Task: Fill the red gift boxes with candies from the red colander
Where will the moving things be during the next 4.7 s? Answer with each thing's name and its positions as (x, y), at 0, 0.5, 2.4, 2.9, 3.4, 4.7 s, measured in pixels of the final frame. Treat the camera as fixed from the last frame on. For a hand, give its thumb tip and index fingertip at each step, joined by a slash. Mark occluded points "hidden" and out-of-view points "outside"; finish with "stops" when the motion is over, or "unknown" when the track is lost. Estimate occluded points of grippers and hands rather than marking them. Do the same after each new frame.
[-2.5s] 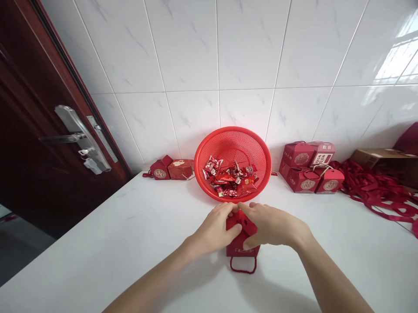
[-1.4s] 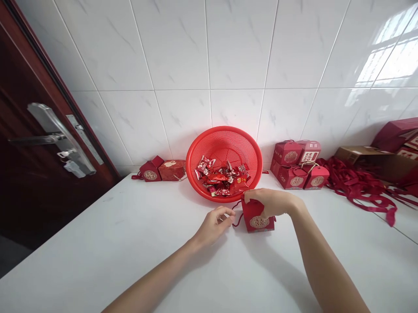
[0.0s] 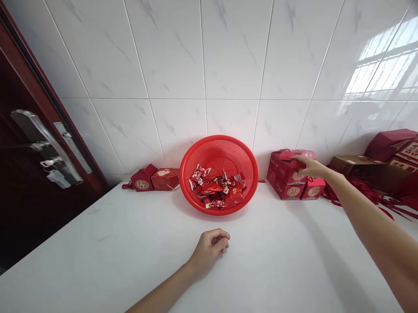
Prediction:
red gift box with cord handles: (144, 179) (144, 179) hidden (210, 254) (240, 269) (224, 269)
right hand: (298, 173)/(287, 159) (282, 172)/(280, 155) (248, 191)/(249, 182) (242, 202)/(241, 210) (237, 253)/(240, 239) (239, 243)/(229, 237)

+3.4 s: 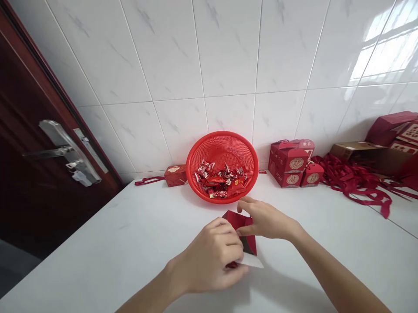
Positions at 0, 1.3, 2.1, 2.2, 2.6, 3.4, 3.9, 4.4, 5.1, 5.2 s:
red gift box with cord handles: (240, 240) (226, 242) (225, 229) (226, 228) (224, 230) stops
bunch of red wrapped candies: hidden hidden hidden hidden hidden hidden (208, 169) (212, 163) (233, 183) (232, 184)
left hand: (246, 260)/(236, 267) (221, 248)/(215, 255) (229, 237)/(227, 202) (228, 232)/(227, 202) (209, 239)/(218, 200) (205, 179)/(207, 177) (213, 165)/(211, 161) (219, 164)/(215, 162) (234, 181)/(230, 183) (233, 181)/(229, 184)
right hand: (239, 231)/(241, 220) (240, 222)/(232, 219) (234, 226)/(245, 220) (235, 237)/(246, 224) (237, 251)/(240, 222) (235, 196)/(237, 202) (232, 200)/(234, 205) (237, 191)/(237, 193) (238, 183)/(236, 185) (238, 182)/(236, 185)

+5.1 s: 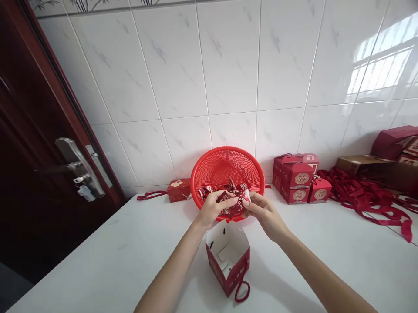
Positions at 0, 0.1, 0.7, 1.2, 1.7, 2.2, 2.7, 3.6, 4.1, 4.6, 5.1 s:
red plastic colander: (228, 183) (228, 183) (228, 183) (228, 183) (228, 183) (228, 183) (227, 183) (229, 199) stops
bunch of red wrapped candies: (238, 201) (237, 202) (234, 199) (240, 195) (232, 200) (240, 202) (261, 192) (259, 195) (257, 196) (244, 186) (244, 188)
left hand: (239, 199)/(235, 201) (238, 198)/(234, 201) (235, 194)/(231, 199) (229, 190)/(229, 193) (238, 198)/(236, 195) (241, 205)/(240, 195) (200, 198)/(195, 188) (211, 205)/(213, 197) (231, 222)/(233, 212) (222, 207)/(222, 201) (221, 197)/(214, 184)
right hand: (243, 201)/(241, 203) (244, 200)/(241, 203) (242, 202)/(240, 203) (250, 194)/(250, 196) (242, 206)/(235, 195) (244, 199)/(238, 195) (260, 187)/(261, 189) (257, 189)/(256, 189) (255, 191)/(254, 192) (244, 181)/(246, 182) (243, 183)/(245, 184)

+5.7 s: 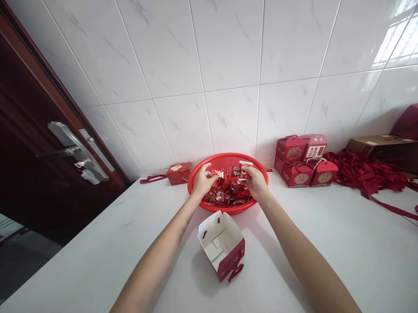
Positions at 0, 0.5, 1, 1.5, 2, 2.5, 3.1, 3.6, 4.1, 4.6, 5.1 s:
bunch of red wrapped candies: (242, 172) (241, 172) (240, 173) (241, 173) (242, 173) (240, 173) (236, 175) (234, 177) (234, 177) (234, 178) (237, 176)
left hand: (217, 176)/(212, 163) (222, 203)/(228, 199) (213, 188)/(219, 187) (214, 199)/(215, 196) (217, 183)/(222, 178) (220, 178)/(222, 172) (224, 177)/(226, 172) (223, 178)/(227, 173) (216, 197)/(225, 197) (219, 201)/(227, 200) (221, 179)/(220, 179)
right hand: (241, 167)/(243, 168) (241, 167)/(242, 168) (239, 169)/(240, 170) (239, 169)/(241, 170) (239, 168)/(241, 170) (237, 168)/(240, 171) (233, 171)/(234, 173) (230, 174)/(232, 176) (230, 174)/(235, 176) (232, 174)/(235, 175) (235, 171)/(236, 174)

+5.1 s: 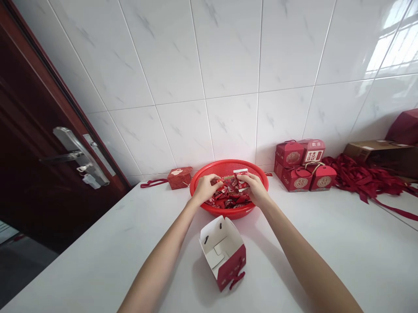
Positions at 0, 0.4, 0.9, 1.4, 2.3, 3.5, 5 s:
bunch of red wrapped candies: (238, 180) (236, 180) (227, 189) (228, 186) (222, 212) (224, 239) hidden
left hand: (222, 183)/(221, 183) (218, 186)/(214, 178) (221, 192)/(216, 187) (219, 191)/(215, 185) (208, 245)/(214, 246) (205, 244)/(222, 226) (217, 250)/(221, 229)
right hand: (236, 175)/(237, 178) (232, 179)/(235, 182) (223, 185)/(224, 188) (222, 184)/(224, 185) (218, 224)/(226, 222) (222, 232)/(221, 225) (232, 241)/(230, 242)

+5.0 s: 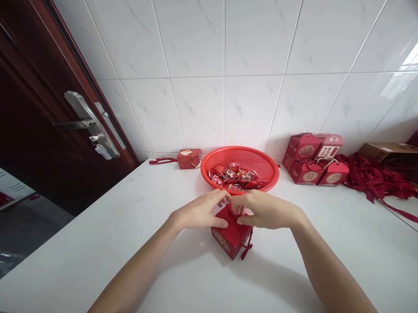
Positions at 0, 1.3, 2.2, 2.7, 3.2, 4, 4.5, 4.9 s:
red gift box with cord handles: (232, 231) (217, 224) (230, 222) (232, 217) (234, 229) (307, 194) (320, 157) (318, 157)
left hand: (228, 226)/(232, 208) (220, 222)/(214, 210) (218, 208)/(225, 187) (222, 195)/(225, 171) (228, 196)/(229, 175) (251, 212)/(248, 215) (254, 225)/(249, 230) (255, 225)/(249, 232)
right hand: (243, 219)/(241, 220) (241, 222)/(239, 221) (241, 191)/(236, 179) (230, 202)/(227, 187) (237, 198)/(228, 186) (337, 142)/(343, 139) (338, 125)/(343, 120) (323, 131)/(321, 127)

